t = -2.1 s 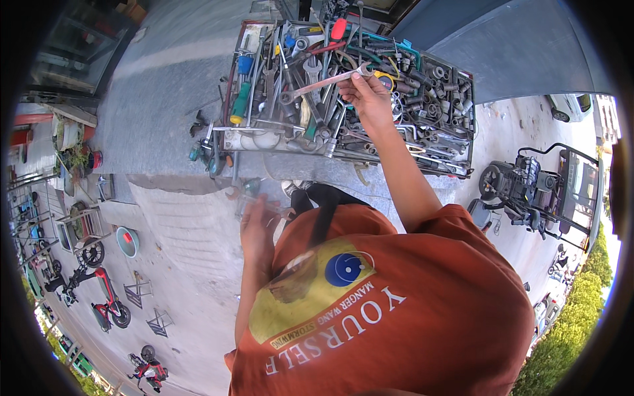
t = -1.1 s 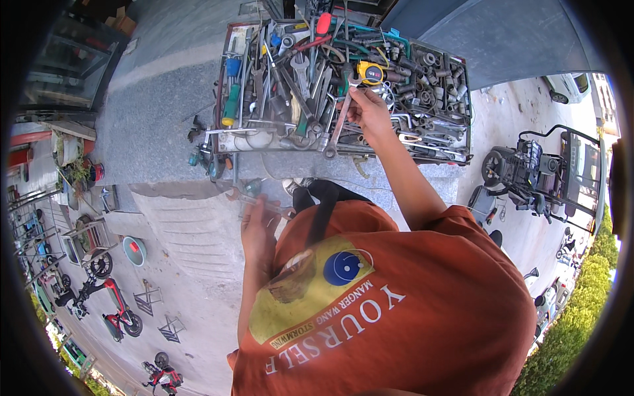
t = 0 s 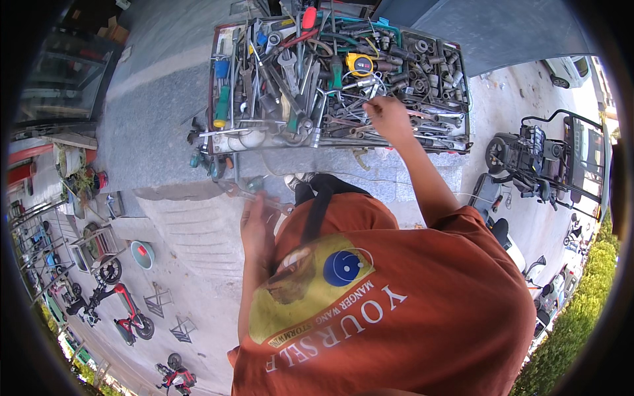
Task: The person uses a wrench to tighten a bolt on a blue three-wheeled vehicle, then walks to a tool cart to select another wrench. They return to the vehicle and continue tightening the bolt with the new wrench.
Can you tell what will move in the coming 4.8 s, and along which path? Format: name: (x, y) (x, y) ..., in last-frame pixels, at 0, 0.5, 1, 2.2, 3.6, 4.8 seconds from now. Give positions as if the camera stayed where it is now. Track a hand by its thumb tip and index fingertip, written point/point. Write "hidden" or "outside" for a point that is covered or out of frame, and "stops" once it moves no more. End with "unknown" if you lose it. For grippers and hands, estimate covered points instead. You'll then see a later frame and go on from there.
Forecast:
rusty open-end wrench: (254, 198) (252, 207) (258, 201) (260, 199) (266, 183) (273, 215)
silver combination wrench: hidden hidden hidden hidden (362, 107) (283, 200)
left hand: (259, 197)/(265, 193) (254, 206)/(259, 201) (262, 201)/(268, 197) (262, 197)/(268, 193) (272, 186)/(278, 177) (279, 216)/(283, 210)
right hand: (365, 109)/(369, 106) (286, 134)/(305, 113) (285, 138)/(298, 112) (344, 152)/(341, 135) (372, 87)/(374, 91) (275, 183)/(280, 182)

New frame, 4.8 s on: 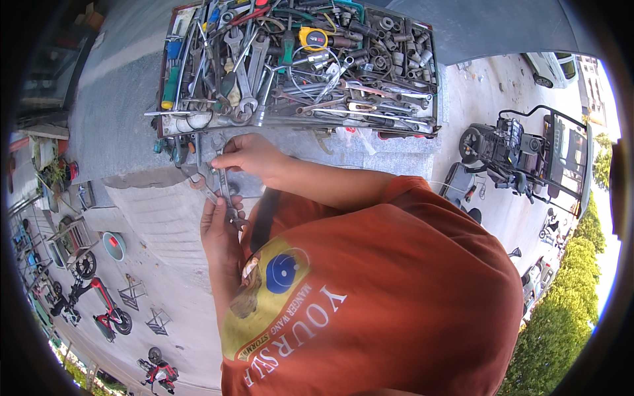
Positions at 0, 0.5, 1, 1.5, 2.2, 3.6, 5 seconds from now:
rusty open-end wrench: (214, 198) (218, 191) (217, 199) (221, 195) (227, 191) (216, 211) (202, 214)
silver combination wrench: (224, 181) (232, 180) (230, 187) (234, 182) (242, 180) (229, 196) (214, 198)
shiny locking pliers: (366, 107) (366, 107) (366, 107) (366, 107) (366, 107) hidden (298, 93)
left hand: (219, 199)/(225, 193) (225, 195)/(231, 188) (221, 201)/(228, 193) (224, 197)/(230, 193) (227, 193)/(233, 192) (217, 215)/(223, 213) (208, 218)/(212, 213)
right hand: (214, 164)/(221, 163) (225, 158)/(231, 158) (223, 164)/(230, 163) (231, 162)/(238, 163) (245, 158)/(250, 163) (352, 103)/(365, 96) (323, 89)/(323, 80)

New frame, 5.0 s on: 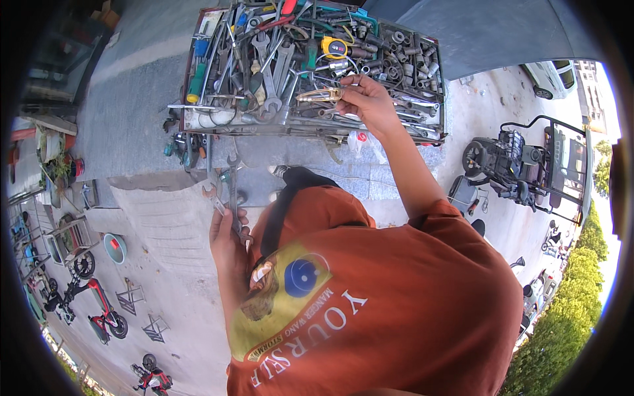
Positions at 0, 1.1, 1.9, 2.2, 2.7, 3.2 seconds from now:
rusty open-end wrench: (221, 208) (217, 214) (223, 268) (224, 285) (226, 310) (219, 336)
silver combination wrench: (234, 192) (226, 201) (219, 251) (212, 271) (196, 294) (200, 328)
left hand: (227, 211)/(231, 207) (219, 213)/(225, 211) (226, 267)/(228, 261) (222, 286)/(218, 276) (221, 310)/(221, 304) (217, 338)/(214, 333)
right hand: (344, 92)/(343, 84) (419, 74)/(421, 75) (225, 228)/(227, 229) (211, 273)/(219, 274) (197, 297)/(207, 295) (199, 329)/(206, 326)

